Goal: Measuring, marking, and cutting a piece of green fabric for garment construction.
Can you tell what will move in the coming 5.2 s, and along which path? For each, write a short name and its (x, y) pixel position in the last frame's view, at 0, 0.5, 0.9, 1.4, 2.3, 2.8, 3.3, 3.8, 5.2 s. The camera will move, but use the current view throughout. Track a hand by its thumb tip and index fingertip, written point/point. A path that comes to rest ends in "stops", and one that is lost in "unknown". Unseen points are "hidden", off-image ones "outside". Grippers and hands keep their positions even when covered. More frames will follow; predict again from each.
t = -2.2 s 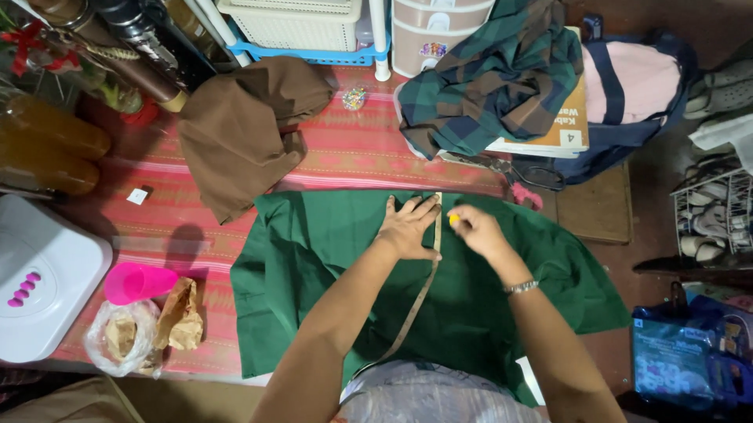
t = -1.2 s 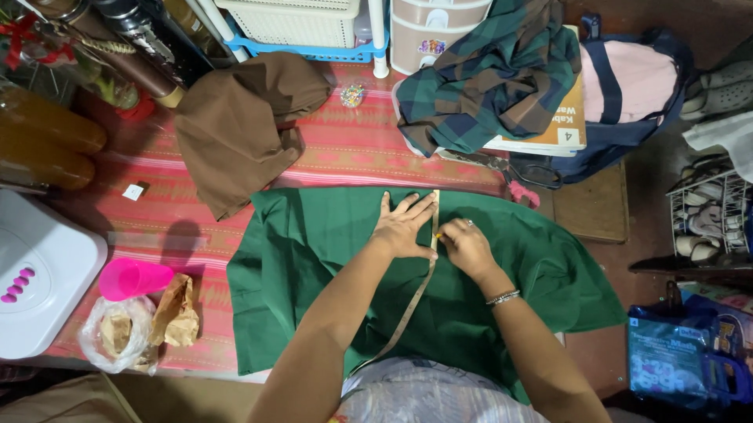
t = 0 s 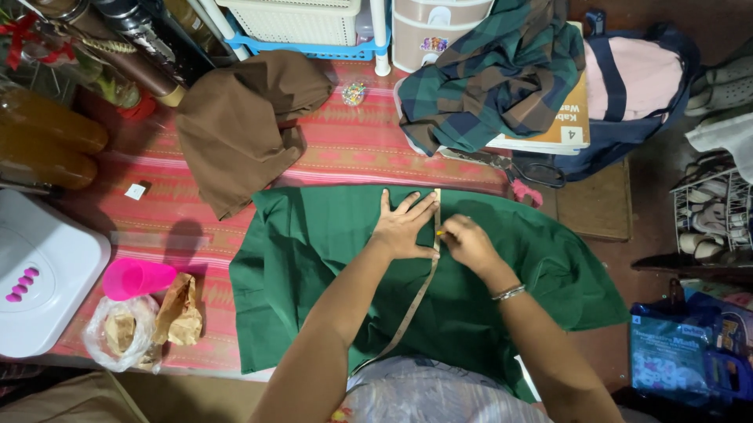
green fabric garment: (435, 282) (435, 282) (435, 282) (435, 282) (435, 282) (435, 282) (435, 282) (435, 282) (420, 291)
beige measuring tape: (425, 286) (423, 287) (424, 286) (422, 285) (431, 288) (420, 289) (419, 289) (420, 287) (378, 326)
left hand: (437, 257)/(439, 203) (437, 257)/(439, 205) (438, 256)/(438, 204) (437, 257)/(438, 204) (418, 243)/(415, 238) (419, 238)/(403, 234) (416, 237)/(401, 233) (417, 237)/(401, 234) (409, 221)/(401, 209)
right hand: (440, 236)/(441, 235) (433, 248)/(430, 239) (440, 234)/(443, 230) (438, 235)/(439, 227) (445, 234)/(447, 230) (437, 238)/(437, 240) (443, 228)/(444, 224) (429, 237)/(424, 234) (593, 317)/(576, 322)

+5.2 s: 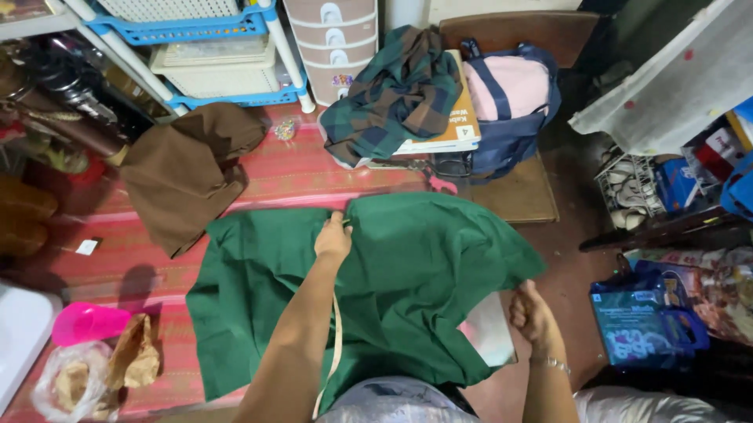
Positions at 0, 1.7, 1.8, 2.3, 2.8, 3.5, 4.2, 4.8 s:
green fabric garment: (371, 288) (393, 345) (398, 306) (388, 281) stops
beige measuring tape: (338, 329) hidden (226, 420) (287, 334) (331, 271) (375, 278) (364, 283) (362, 285)
left hand: (350, 226)/(342, 218) (76, 367)/(77, 369) (161, 287)/(160, 293) (245, 235)/(242, 236) (313, 203)/(330, 206) (359, 222)/(348, 204) (359, 248)/(354, 220) (358, 246)/(355, 215)

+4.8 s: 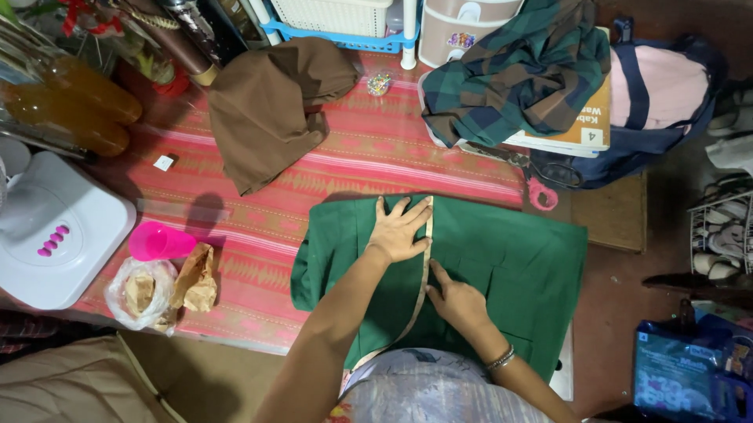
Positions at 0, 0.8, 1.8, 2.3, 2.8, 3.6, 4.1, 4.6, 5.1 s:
yellow tailor's chalk: hidden hidden (456, 274) (434, 240) hidden hidden hidden hidden hidden
left hand: (428, 242)/(432, 208) (423, 247)/(430, 206) (420, 254)/(427, 206) stops
right hand: (427, 290)/(433, 262) (425, 291)/(430, 261) (455, 275)/(449, 264) (435, 242)/(429, 238) (429, 246)/(428, 246) (435, 238)/(434, 239) (420, 250)/(417, 248) (421, 245)/(418, 243) (437, 238)/(436, 239)

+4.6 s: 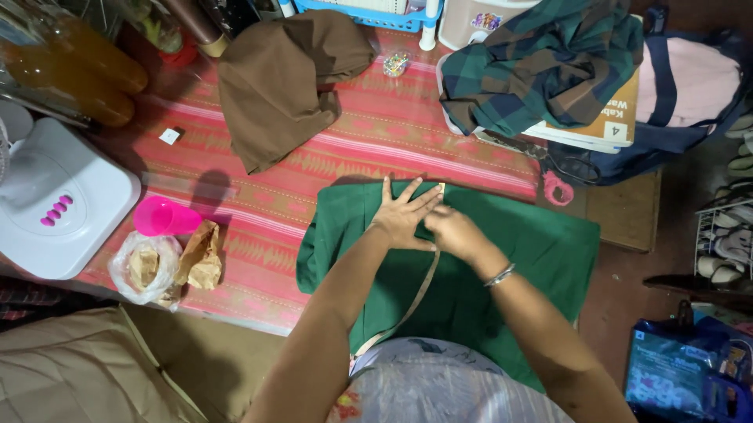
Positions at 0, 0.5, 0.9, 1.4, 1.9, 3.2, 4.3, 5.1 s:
green fabric garment: (447, 268) (447, 268) (447, 268) (448, 279) (424, 275) (409, 271) stops
beige measuring tape: (431, 274) (425, 274) (426, 271) (444, 283) (413, 284) (438, 276) (455, 280) (456, 282)
left hand: (432, 251)/(442, 198) (432, 248)/(440, 197) (432, 248)/(440, 197) (464, 265)/(470, 216) (428, 259)/(436, 214) (464, 250)/(470, 207) (462, 256)/(466, 207) (459, 256)/(467, 208)
right hand: (430, 234)/(427, 232) (447, 227)/(446, 229) (464, 230)/(459, 226) (549, 311)/(548, 307) (501, 299)/(494, 293) (481, 302)/(457, 272) (472, 300)/(454, 281) (471, 242)/(469, 242)

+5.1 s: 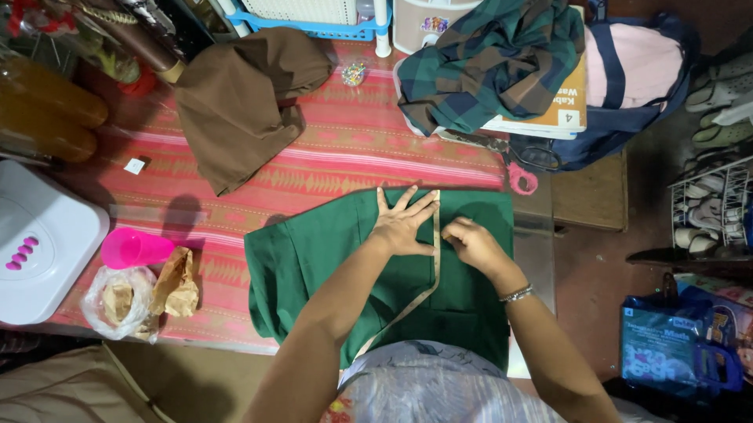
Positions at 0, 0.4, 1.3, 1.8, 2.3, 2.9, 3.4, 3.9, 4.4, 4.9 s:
beige measuring tape: (437, 280) (436, 278) (436, 277) (435, 279) (434, 278) (427, 279) (411, 296) (397, 289) (373, 330) (435, 299)
left hand: (434, 253)/(438, 205) (431, 253)/(437, 205) (434, 254)/(437, 204) (433, 254)/(438, 205) (433, 255)/(437, 205) (413, 232)/(415, 189) (350, 268)/(353, 218) (315, 285)/(313, 252) (440, 300)/(423, 261) (389, 325)/(380, 313)
right hand: (446, 238)/(444, 238) (443, 237)/(444, 243) (438, 239)/(435, 241) (437, 237)/(432, 236) (443, 239)/(436, 232) (454, 282)/(439, 264) (454, 277)/(439, 257) (451, 274)/(439, 260) (437, 299)/(427, 291) (426, 294)/(418, 287)

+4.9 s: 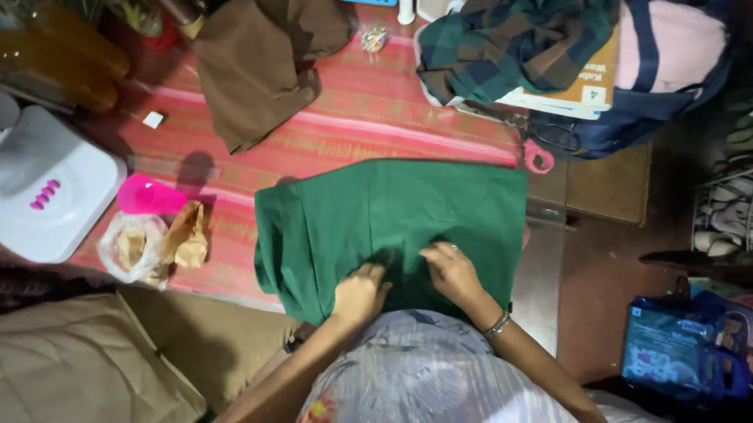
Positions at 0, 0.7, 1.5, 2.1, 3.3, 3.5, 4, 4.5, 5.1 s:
beige measuring tape: (436, 269) (516, 239) (474, 252) (480, 258) (491, 269) (491, 270) (491, 277) stops
yellow tailor's chalk: hidden (424, 244) (424, 244) (424, 244) hidden hidden hidden (519, 208) hidden
left hand: (389, 284)/(380, 272) (465, 188)/(466, 168) (456, 231)/(463, 200) (488, 225)/(495, 192) (510, 228)/(512, 183) stops
right hand: (428, 258)/(420, 251) (524, 290)/(514, 286) (484, 277)/(486, 260) (494, 283)/(491, 274) (431, 258)/(417, 247) (434, 259)/(416, 245) (514, 243)/(516, 234) (514, 214)/(515, 212) (512, 212)/(509, 208)

